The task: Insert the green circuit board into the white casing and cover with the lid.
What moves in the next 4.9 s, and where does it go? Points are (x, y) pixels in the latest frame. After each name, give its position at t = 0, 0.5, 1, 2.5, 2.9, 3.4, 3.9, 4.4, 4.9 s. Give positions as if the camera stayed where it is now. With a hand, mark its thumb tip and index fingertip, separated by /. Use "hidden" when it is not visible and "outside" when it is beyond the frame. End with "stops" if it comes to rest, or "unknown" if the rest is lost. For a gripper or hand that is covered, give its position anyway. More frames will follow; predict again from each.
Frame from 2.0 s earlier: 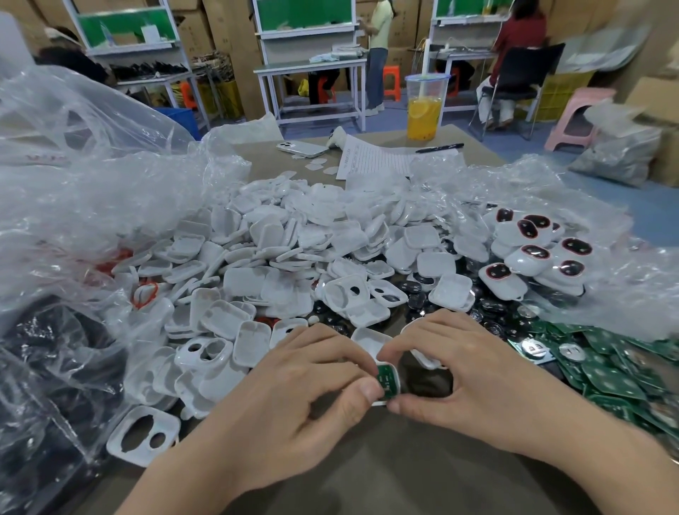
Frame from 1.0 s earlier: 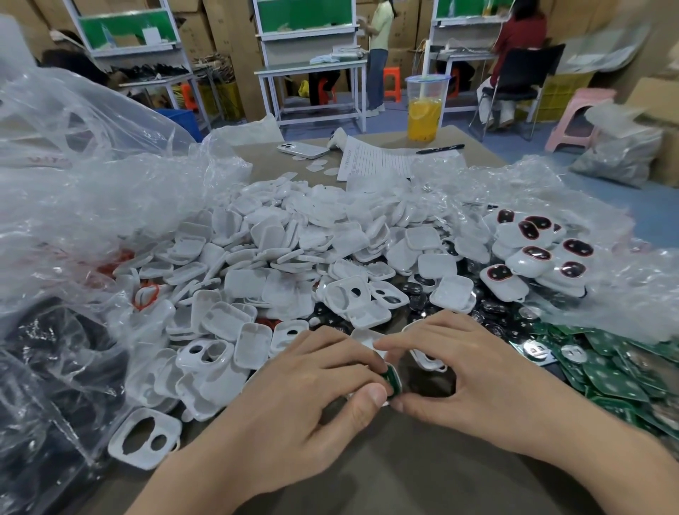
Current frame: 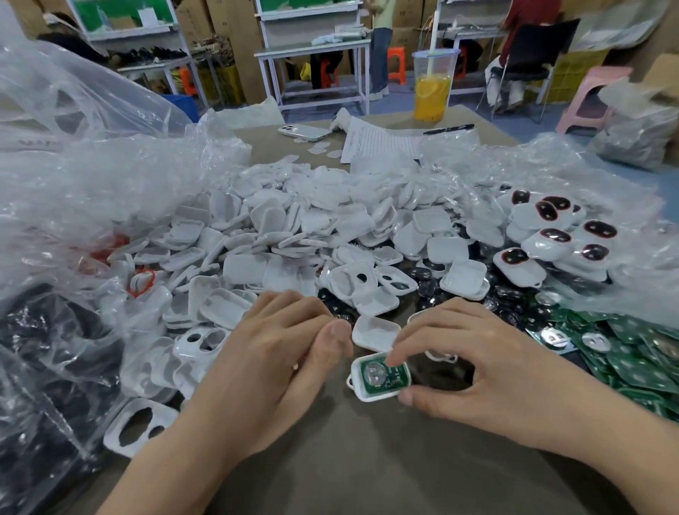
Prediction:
green circuit board with coin cell: (383, 376) (382, 374) (382, 374) (394, 367) (398, 368) (386, 373) (386, 374) (377, 384) (377, 384)
white casing with loop: (380, 377) (380, 377) (380, 377) (393, 369) (397, 370) (383, 374) (384, 376) (374, 385) (374, 386)
left hand: (337, 311)/(342, 351) (359, 338)/(370, 372) (357, 329)/(367, 368) (385, 373)/(391, 386) (388, 380)/(398, 386) (345, 323)/(348, 348) (344, 321)/(350, 342) (344, 320)/(348, 342) (339, 318)/(345, 342)
right hand: (401, 404)/(384, 367) (400, 405)/(385, 379) (400, 402)/(386, 384) (402, 403)/(382, 356) (402, 402)/(383, 356) (402, 410)/(385, 369) (401, 410)/(386, 384) (391, 422)/(382, 389) (394, 422)/(382, 376)

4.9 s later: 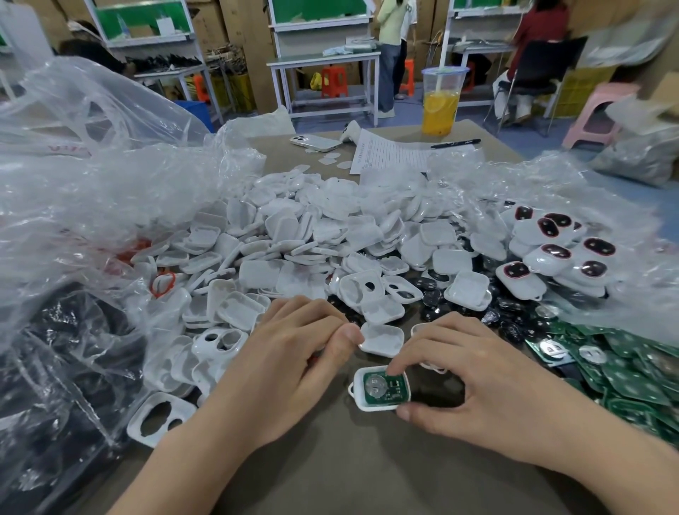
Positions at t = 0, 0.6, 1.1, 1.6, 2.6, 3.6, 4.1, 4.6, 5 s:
white plastic lid: (467, 289) (467, 289) (467, 289) (468, 298) (478, 284) (407, 313) (419, 316) (397, 302) (396, 319)
white casing with two holes: (430, 354) (433, 349) (440, 351) (447, 361) stops
left hand: (350, 324)/(354, 346) (350, 324)/(348, 349) (349, 323)/(348, 347) (342, 319)/(336, 343) (343, 317)/(337, 343) (404, 340)/(398, 288) (407, 336)/(404, 290) (382, 321)/(382, 284) (381, 320)/(392, 290)
right hand: (399, 422)/(388, 380) (422, 336)/(406, 322) (424, 346)/(427, 328) (458, 313)/(447, 287) (479, 283)/(462, 257) (441, 322)/(414, 277) (452, 307)/(414, 281) (420, 323)/(415, 303) (404, 323)/(394, 303)

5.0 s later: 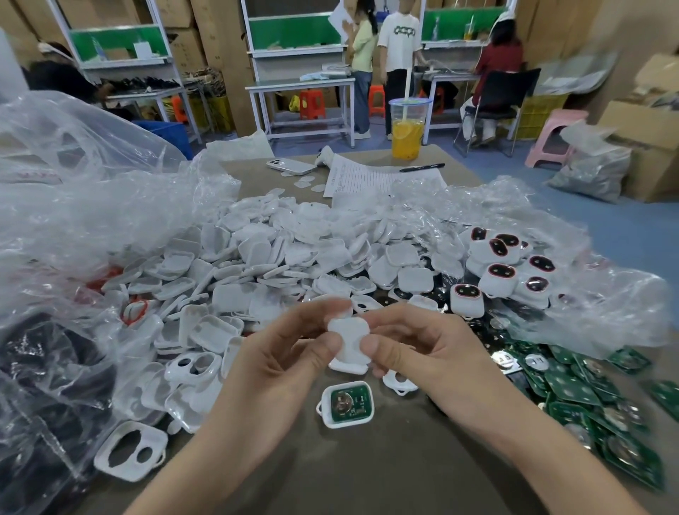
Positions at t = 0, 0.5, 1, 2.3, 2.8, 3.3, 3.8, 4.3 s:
green circuit board with coin cell: (349, 404) (349, 404) (349, 404) (349, 404) (363, 408) hidden hidden hidden
white plastic lid: (348, 338) (357, 333) (358, 332) (336, 392) (344, 399) (348, 402) stops
left hand: (341, 339)/(350, 311) (359, 359)/(366, 308) (355, 360)/(366, 313) (338, 416)/(346, 382) (344, 422)/(350, 399) (349, 424)/(355, 402) (348, 421)/(354, 406) (349, 422)/(355, 411)
right hand: (361, 341)/(352, 323) (351, 363)/(364, 346) (382, 316)/(370, 317) (359, 441)/(358, 371) (360, 435)/(362, 377) (356, 433)/(356, 382) (354, 433)/(354, 393) (356, 434)/(352, 399)

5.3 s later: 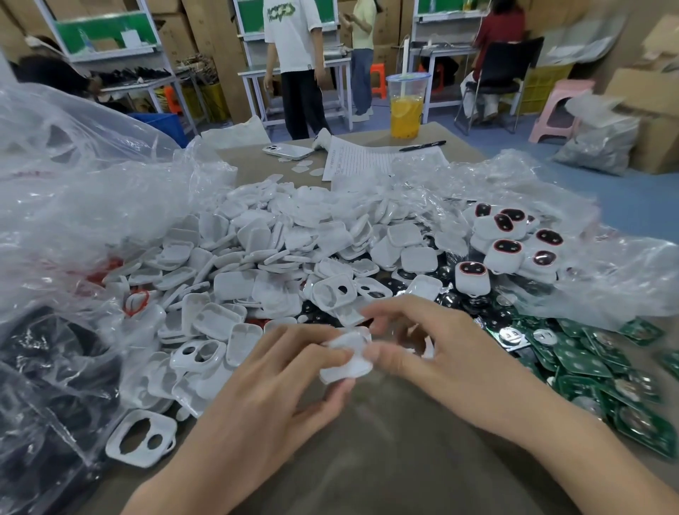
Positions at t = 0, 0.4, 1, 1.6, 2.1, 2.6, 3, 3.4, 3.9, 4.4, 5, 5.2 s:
white casing with loop: (346, 360) (354, 370) (346, 382) (346, 374) (339, 351) (340, 336) (337, 335) (336, 331) (332, 332) (323, 334) (323, 323) (321, 324)
white plastic lid: (346, 356) (354, 366) (346, 378) (346, 371) (339, 348) (341, 333) (338, 332) (336, 328) (332, 329) (323, 330) (323, 321) (321, 321)
left hand: (349, 380)/(342, 363) (351, 387)/(345, 369) (347, 397)/(339, 379) (348, 387)/(349, 366) (322, 321)/(333, 319) (335, 328)/(344, 304) (327, 323)/(340, 302) (326, 324)/(333, 307) (324, 311)/(327, 311) (327, 321)/(333, 319) (331, 315)/(333, 292) (320, 326)/(323, 284)
right hand: (363, 354)/(355, 318) (361, 337)/(350, 345) (352, 345)/(354, 368) (350, 337)/(352, 361) (349, 322)/(344, 342) (355, 312)/(346, 330) (357, 312)/(347, 331) (354, 320)/(351, 314) (341, 331)/(350, 322) (332, 336)/(343, 331) (340, 340)/(341, 334) (342, 341)/(338, 342)

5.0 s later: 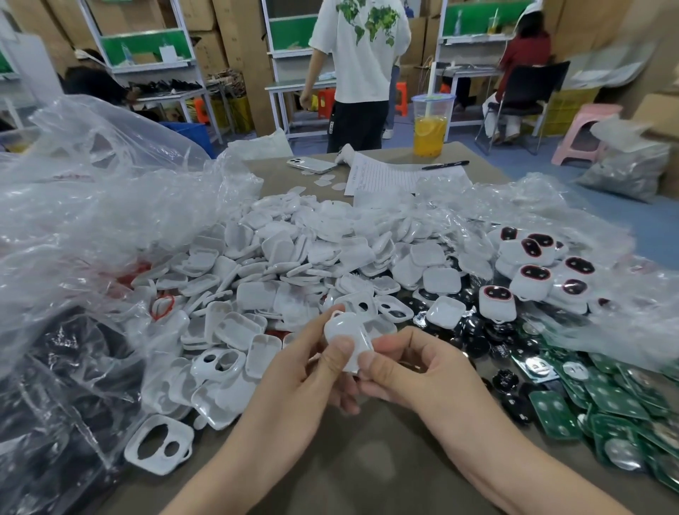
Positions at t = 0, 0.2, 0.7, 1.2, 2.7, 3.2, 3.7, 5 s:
green circuit board with coin cell: hidden hidden hidden hidden hidden hidden (374, 392) (356, 392)
white casing with loop: (347, 342) (344, 343) (376, 350) (364, 359) (363, 385) (372, 386) (373, 393) (357, 394)
white plastic lid: (347, 340) (344, 339) (376, 346) (362, 355) (346, 384) (363, 385) hidden hidden
left hand: (356, 334)/(356, 310) (344, 345)/(347, 301) (365, 355)/(377, 335) (362, 351)/(390, 337) (371, 376)/(364, 354) (377, 368)/(363, 348) (362, 364)/(362, 365) (335, 413)/(348, 397)
right hand: (365, 361)/(365, 354) (368, 362)/(360, 362) (393, 335)/(382, 334) (374, 343)/(355, 332) (358, 420)/(348, 364) (353, 413)/(355, 373) (347, 410)/(358, 378) (363, 426)/(354, 393)

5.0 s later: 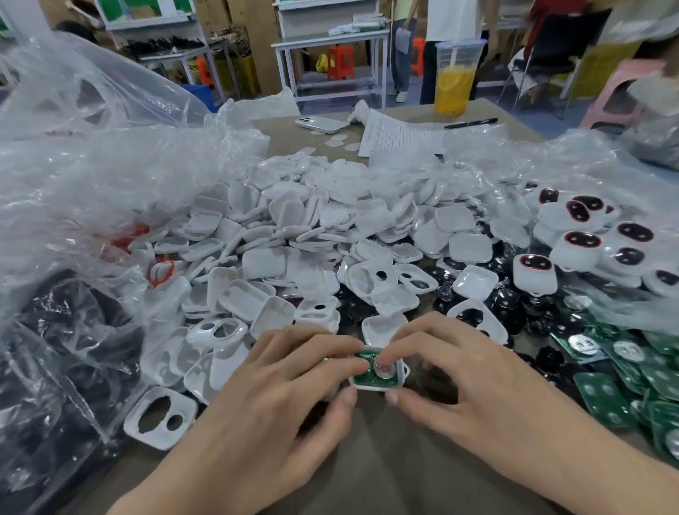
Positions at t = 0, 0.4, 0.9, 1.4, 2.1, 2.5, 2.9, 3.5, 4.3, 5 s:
green circuit board with coin cell: (377, 368) (399, 400) (397, 404) stops
white casing with loop: (378, 371) (399, 401) (396, 405) (396, 406) (397, 405) (396, 404) (397, 405) (397, 406) (400, 407) (402, 408)
left hand: (353, 391)/(366, 373) (377, 424)/(374, 383) (388, 442)/(382, 388) (389, 442)/(384, 386) (386, 442)/(384, 384) (386, 442)/(384, 381) (385, 443)/(385, 379) (383, 442)/(384, 380) (386, 437)/(392, 411) (390, 432)/(402, 432)
right hand: (385, 406)/(373, 370) (416, 440)/(402, 410) (414, 426)/(396, 403) (412, 418)/(395, 394) (416, 427)/(404, 408) (413, 434)/(402, 406) (409, 426)/(402, 402) (405, 428)/(396, 403) (416, 447)/(402, 414) (415, 452)/(399, 414)

